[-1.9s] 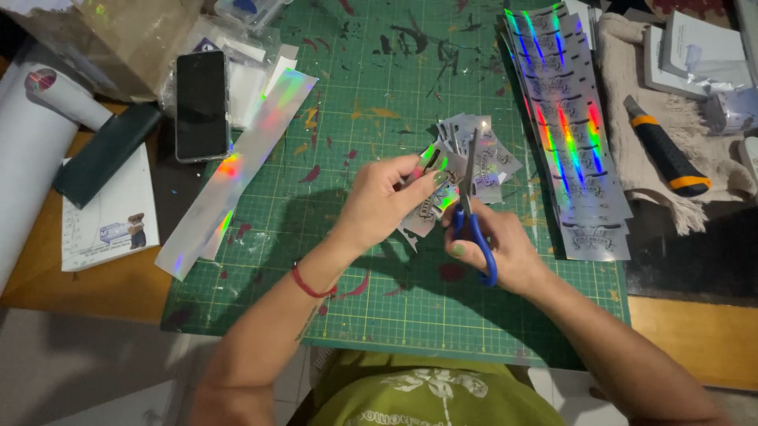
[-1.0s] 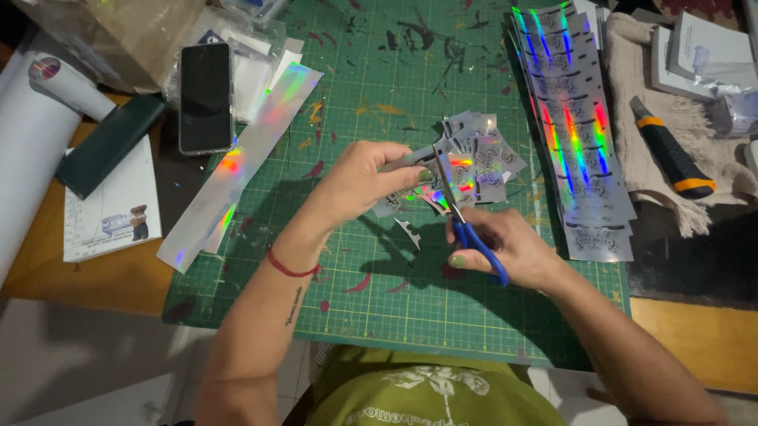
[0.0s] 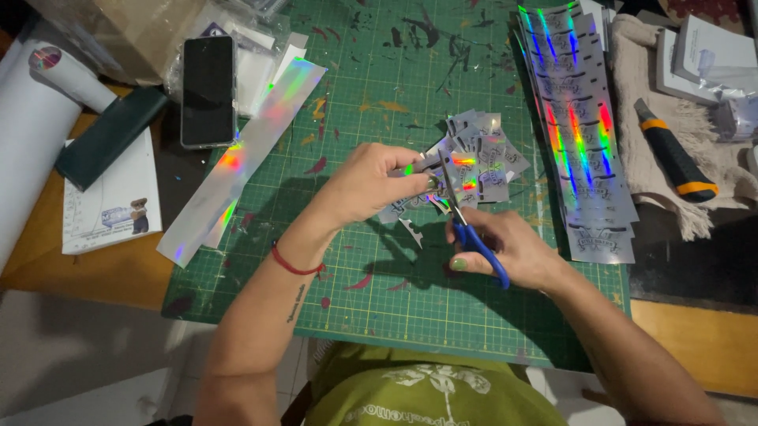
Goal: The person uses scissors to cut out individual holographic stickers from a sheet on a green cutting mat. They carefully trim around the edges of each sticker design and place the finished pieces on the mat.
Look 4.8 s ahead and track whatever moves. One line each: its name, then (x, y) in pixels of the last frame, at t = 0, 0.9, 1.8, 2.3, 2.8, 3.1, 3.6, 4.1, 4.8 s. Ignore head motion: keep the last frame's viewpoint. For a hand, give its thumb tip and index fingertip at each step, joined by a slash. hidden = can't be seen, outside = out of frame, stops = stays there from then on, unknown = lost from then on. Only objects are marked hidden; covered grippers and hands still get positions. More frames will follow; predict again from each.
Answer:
blue-handled scissors: (459, 219) (479, 207) (479, 204) (492, 194) (474, 204) (474, 205) (473, 205) (479, 201) (467, 208)
small printed holographic sticker piece: (419, 180) (443, 205) (438, 202) (448, 154) (432, 156) stops
left hand: (430, 185)/(422, 192) (449, 184)/(427, 208) (452, 187)/(427, 205) (443, 173)/(449, 194) (447, 161)/(434, 190) (444, 169)/(430, 202) (436, 173)/(426, 200) (461, 210)/(453, 192) (434, 168)/(427, 195)
right hand: (447, 260)/(454, 246) (457, 255)/(460, 237) (459, 248)/(459, 230) (471, 230)/(467, 213) (457, 243)/(458, 226) (455, 244)/(455, 225) (456, 246)/(459, 228) (462, 239)/(463, 224) (452, 251)/(457, 237)

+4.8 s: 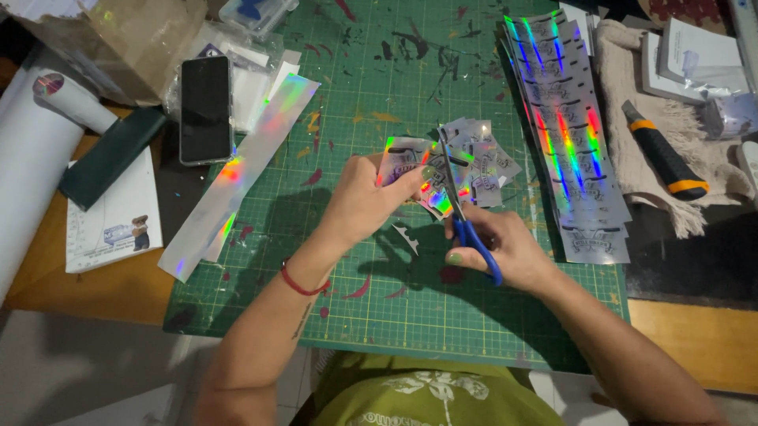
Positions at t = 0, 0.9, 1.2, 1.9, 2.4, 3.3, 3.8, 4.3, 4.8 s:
blue-handled scissors: (458, 213) (455, 219) (455, 218) (457, 216) (476, 210) (475, 208) (470, 210) (480, 207) (479, 203)
small printed holographic sticker piece: (424, 164) (423, 159) (422, 158) (426, 165) (439, 182) (433, 177) (426, 173) (440, 182) (437, 180)
left hand: (423, 176)/(418, 202) (438, 180)/(404, 207) (424, 181)/(396, 207) (434, 186)/(414, 207) (453, 186)/(460, 207) (450, 186)/(450, 206) (446, 179)/(438, 207) (460, 190)/(454, 220) (455, 188)/(452, 216)
right hand: (445, 256)/(451, 242) (443, 261)/(447, 247) (446, 261)/(449, 247) (441, 262)/(443, 244) (452, 257)/(449, 235) (459, 255)/(454, 234) (458, 255)/(456, 238) (458, 253)/(459, 232) (462, 250)/(461, 233)

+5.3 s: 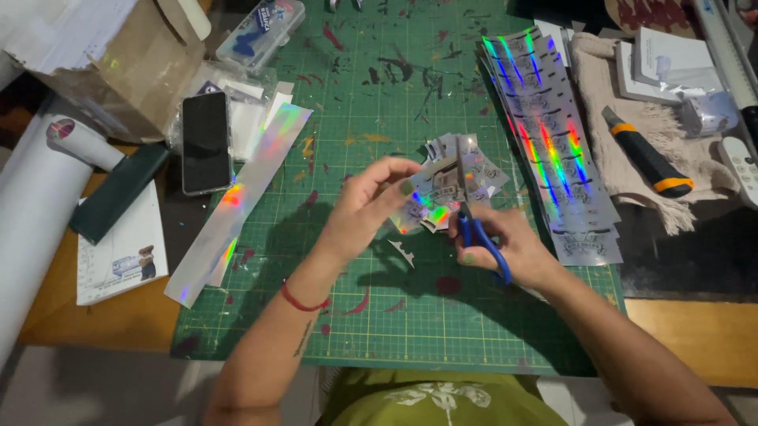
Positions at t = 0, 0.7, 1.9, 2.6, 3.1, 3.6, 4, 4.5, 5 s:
blue-handled scissors: (465, 213) (468, 217) (457, 219) (460, 220) (452, 225) (443, 236) (450, 228) (460, 223) (459, 228)
small printed holographic sticker piece: (429, 193) (440, 215) (421, 217) (425, 216) (410, 220) (392, 233) (411, 230) (428, 230) (434, 243)
left hand: (416, 184)/(427, 170) (433, 201)/(429, 224) (407, 206)/(409, 224) (413, 207)/(411, 223) (397, 210)/(397, 224) (384, 218)/(378, 234) (405, 218)/(403, 230) (433, 216)/(435, 208) (424, 204)/(419, 224)
right hand: (454, 257)/(451, 237) (448, 260)/(450, 245) (447, 264)/(447, 248) (447, 263)/(444, 246) (444, 273)/(450, 257) (443, 281)/(451, 267) (437, 270)/(440, 254) (452, 265)/(447, 257) (443, 273)/(446, 264)

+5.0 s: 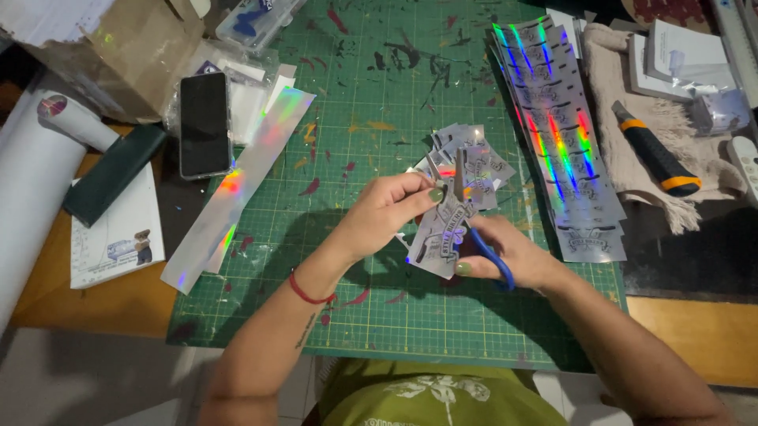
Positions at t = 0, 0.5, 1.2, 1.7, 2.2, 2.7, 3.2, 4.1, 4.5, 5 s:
blue-handled scissors: (467, 221) (465, 223) (467, 219) (465, 216) (459, 221) (453, 228) (452, 230) (448, 230) (447, 229) (468, 211)
small printed holographic sticker piece: (441, 235) (439, 241) (458, 237) (456, 236) (432, 240) (418, 245) (415, 247) (397, 248) (390, 247) (397, 258)
left hand: (432, 196)/(426, 216) (433, 200)/(431, 218) (447, 197)/(440, 222) (440, 196)/(435, 220) (424, 199)/(416, 219) (420, 202)/(408, 221) (420, 206)/(409, 225) (412, 212)/(401, 225) (409, 214)/(397, 226) (420, 235)/(413, 241)
right hand: (449, 267)/(451, 257) (454, 264)/(457, 262) (457, 266)/(447, 250) (454, 267)/(450, 244) (449, 256)/(457, 256) (438, 262)/(450, 261) (440, 261)/(446, 258) (440, 264)/(448, 265) (444, 266)/(454, 268) (452, 243)/(448, 245)

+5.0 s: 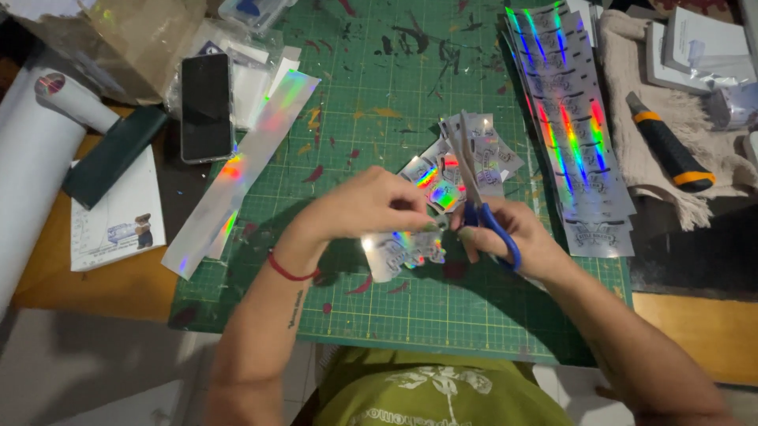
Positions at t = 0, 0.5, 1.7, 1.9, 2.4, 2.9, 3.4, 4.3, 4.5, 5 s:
blue-handled scissors: (477, 201) (531, 167) (463, 209) (464, 209) (464, 209) (464, 208) (460, 210) stops
small printed holographic sticker piece: (403, 247) (451, 201) (415, 178) (416, 181) (416, 182) (405, 167) (406, 149) (407, 143) (410, 140) (414, 131)
left hand: (427, 225)/(419, 230) (403, 137)/(455, 177) (452, 172)/(445, 196) (453, 176)/(446, 191) (455, 171)/(449, 198) (442, 182)/(431, 197) (431, 168)/(425, 193) (427, 173)/(411, 203) (420, 162)/(412, 199) (416, 158)/(405, 189)
right hand: (460, 234)/(455, 236) (495, 194)/(495, 195) (446, 246)/(448, 228) (446, 245)/(447, 227) (447, 250)/(451, 234) (451, 248)/(453, 239) (446, 251)/(452, 244) stops

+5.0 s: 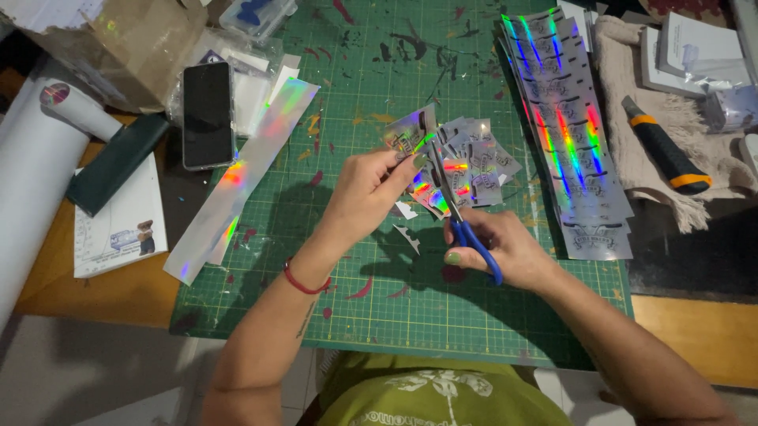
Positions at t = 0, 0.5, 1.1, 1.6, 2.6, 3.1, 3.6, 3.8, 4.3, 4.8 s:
small printed holographic sticker piece: (411, 137) (409, 136) (419, 146) (427, 155) (433, 164) (427, 167) (430, 175) (429, 174) (434, 176) (437, 180)
left hand: (413, 163)/(402, 194) (414, 159)/(403, 195) (422, 169)/(408, 201) (426, 174)/(416, 205) (432, 185)/(425, 210) (424, 186)/(414, 214) (425, 195)/(409, 222) (426, 195)/(410, 221) (433, 197)/(417, 226) (439, 194)/(422, 223)
right hand: (441, 256)/(452, 249) (442, 255)/(450, 249) (445, 255)/(450, 244) (445, 256)/(448, 240) (444, 258)/(446, 239) (448, 263)/(451, 247) (447, 274)/(450, 255) (446, 270)/(451, 254) stops

